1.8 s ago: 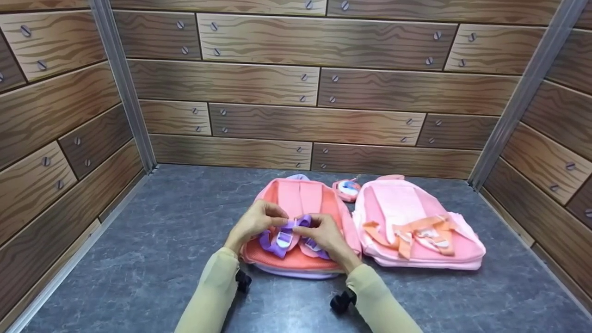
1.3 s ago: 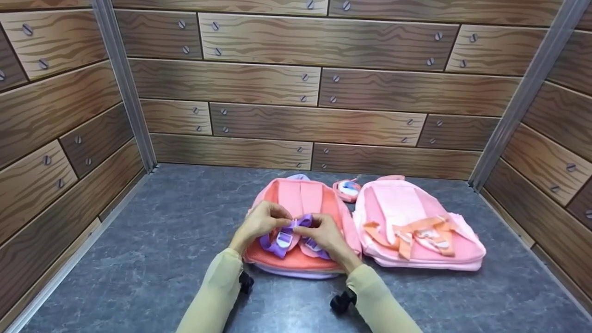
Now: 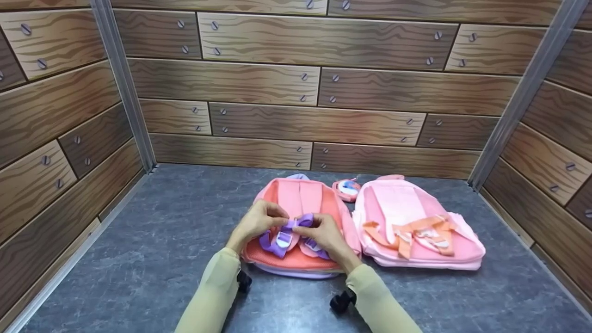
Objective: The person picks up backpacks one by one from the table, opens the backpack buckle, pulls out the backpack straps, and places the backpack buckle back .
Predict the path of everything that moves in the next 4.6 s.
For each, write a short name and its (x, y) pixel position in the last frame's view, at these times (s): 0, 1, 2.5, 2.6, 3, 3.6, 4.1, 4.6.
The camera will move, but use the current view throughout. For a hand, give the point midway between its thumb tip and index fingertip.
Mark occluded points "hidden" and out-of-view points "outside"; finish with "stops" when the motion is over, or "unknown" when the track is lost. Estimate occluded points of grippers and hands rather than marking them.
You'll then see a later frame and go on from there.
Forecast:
purple backpack strap with buckle: (297, 222) (300, 222) (305, 220) (306, 219) (305, 220) (308, 224) stops
left hand: (298, 224) (301, 226) (305, 224) (306, 224) (309, 227) stops
right hand: (304, 228) (304, 229) (305, 226) (307, 223) (309, 219) (321, 215) (333, 204) (339, 200)

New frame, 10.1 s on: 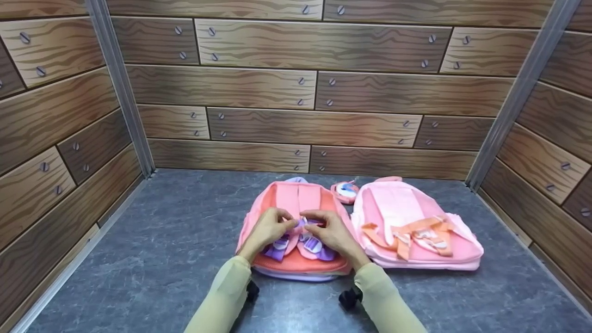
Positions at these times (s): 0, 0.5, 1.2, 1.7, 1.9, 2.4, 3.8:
purple backpack strap with buckle: (301, 224) (300, 223) (301, 224) (300, 224) (301, 224) (302, 224) (315, 223)
right hand: (311, 223) (313, 222) (313, 224) (313, 225) (313, 224) (313, 224) (338, 219)

